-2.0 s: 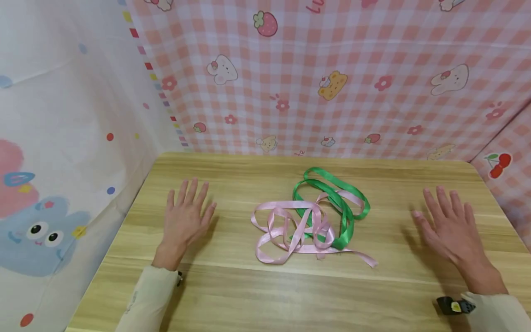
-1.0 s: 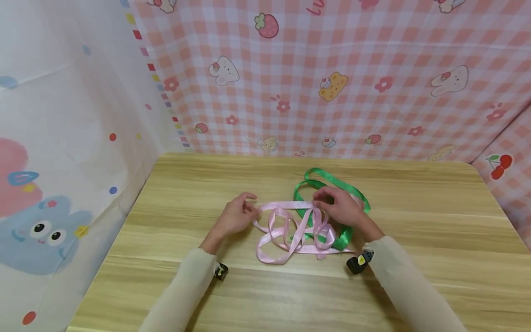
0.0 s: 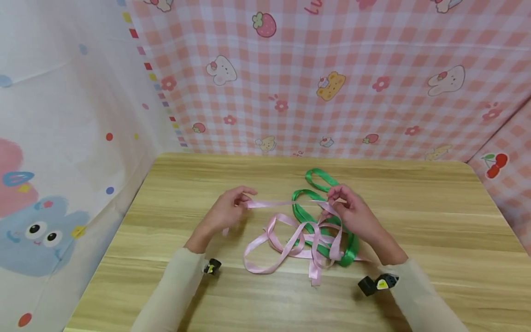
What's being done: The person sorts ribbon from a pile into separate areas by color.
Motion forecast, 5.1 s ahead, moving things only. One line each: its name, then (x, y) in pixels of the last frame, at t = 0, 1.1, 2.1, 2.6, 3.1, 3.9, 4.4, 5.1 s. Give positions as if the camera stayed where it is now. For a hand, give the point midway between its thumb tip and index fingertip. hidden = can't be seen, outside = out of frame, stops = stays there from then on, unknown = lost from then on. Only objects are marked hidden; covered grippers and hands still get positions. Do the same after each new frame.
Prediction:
pink satin ribbon: (299, 203) (306, 216) (310, 210) (315, 200) (320, 198) (311, 170) (304, 165) (303, 172)
left hand: (252, 198) (302, 212) (272, 199) (239, 189) (218, 186) (215, 166) (217, 163) (213, 167)
right hand: (324, 199) (302, 210) (350, 200) (395, 195) (418, 194) (399, 168) (386, 162) (391, 170)

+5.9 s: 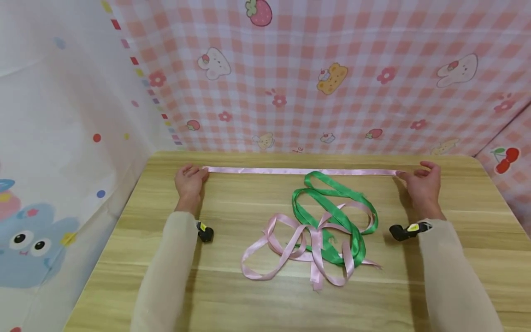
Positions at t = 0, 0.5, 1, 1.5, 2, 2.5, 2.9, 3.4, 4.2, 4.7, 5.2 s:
pink satin ribbon: (327, 217) (327, 217) (325, 221) (334, 225) (332, 217) (331, 230) (326, 231) (322, 223) (318, 222) (318, 214) (316, 206)
green satin ribbon: (343, 190) (343, 190) (332, 209) (341, 238) stops
green satin ribbon: (355, 236) (355, 236) (352, 241) (347, 251) (310, 248) stops
left hand: (202, 166) (252, 187) (308, 224) (329, 220) (325, 207) (313, 218) (316, 210) (281, 203) (221, 202) (205, 196) (200, 193)
right hand: (398, 166) (336, 187) (333, 215) (333, 219) (332, 213) (342, 218) (338, 228) (361, 218) (416, 228) (437, 218) (433, 205)

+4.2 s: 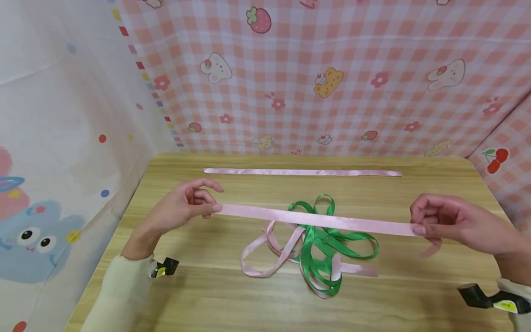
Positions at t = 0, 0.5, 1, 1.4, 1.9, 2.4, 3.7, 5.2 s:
pink satin ribbon: (315, 219) (316, 212) (314, 205) (308, 191) (302, 183) stops
pink satin ribbon: (280, 261) (280, 261) (280, 261) (280, 261) (280, 261) (280, 261) (280, 261) (296, 235)
left hand: (222, 199) (206, 195) (201, 193) (203, 184) (202, 177) (204, 172) (200, 175) (290, 231)
right hand: (409, 224) (430, 215) (426, 203) (412, 186) (397, 180) (397, 177) unknown

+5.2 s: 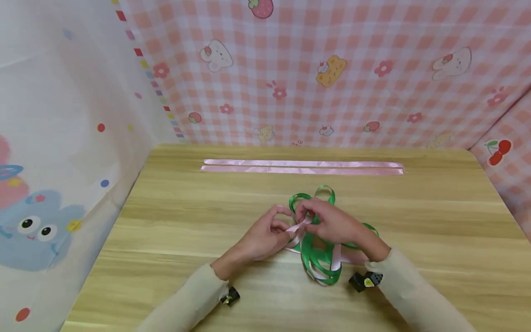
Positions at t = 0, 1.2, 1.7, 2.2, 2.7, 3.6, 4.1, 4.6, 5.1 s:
pink satin ribbon: (296, 227) (291, 213) (296, 218) (299, 216) (302, 207) (307, 205) (312, 199) (314, 190) (311, 176)
left hand: (291, 222) (264, 198) (282, 200) (281, 204) (239, 198) (208, 194) (195, 187) (191, 182) (200, 170)
right hand: (297, 222) (310, 209) (305, 213) (316, 208) (369, 198) (411, 201) (430, 198) (439, 186) (422, 171)

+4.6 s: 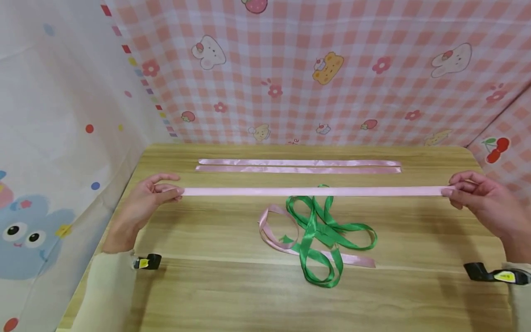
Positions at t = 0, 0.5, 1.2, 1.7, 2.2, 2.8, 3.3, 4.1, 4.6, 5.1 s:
pink satin ribbon: (311, 191) (307, 175) (300, 173) (299, 170) (299, 175) stops
pink satin ribbon: (265, 233) (265, 233) (265, 233) (265, 233) (265, 233) (265, 233) (265, 233) (265, 233) (263, 223) (270, 220)
left hand: (185, 183) (195, 171) (203, 168) (203, 167) (202, 170) (201, 171) (197, 170) (247, 195) (265, 215) (268, 209)
right hand: (437, 186) (420, 170) (396, 173) (396, 170) (397, 174) (396, 175) (398, 172) (318, 184) (279, 206) (277, 213)

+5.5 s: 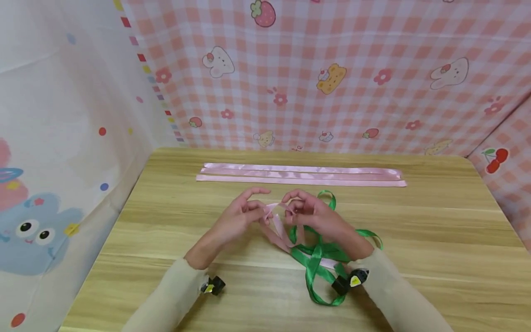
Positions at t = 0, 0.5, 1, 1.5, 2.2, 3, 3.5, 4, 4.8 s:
pink satin ribbon: (275, 207) (287, 203) (291, 217) (295, 215) (307, 210) (311, 211) (310, 212) (309, 202) (302, 184)
left hand: (268, 198) (257, 190) (268, 194) (275, 198) (230, 197) (201, 196) (194, 199) (192, 190) (200, 176)
right hand: (283, 208) (312, 192) (312, 200) (310, 208) (381, 204) (420, 209) (426, 209) (425, 198) (405, 183)

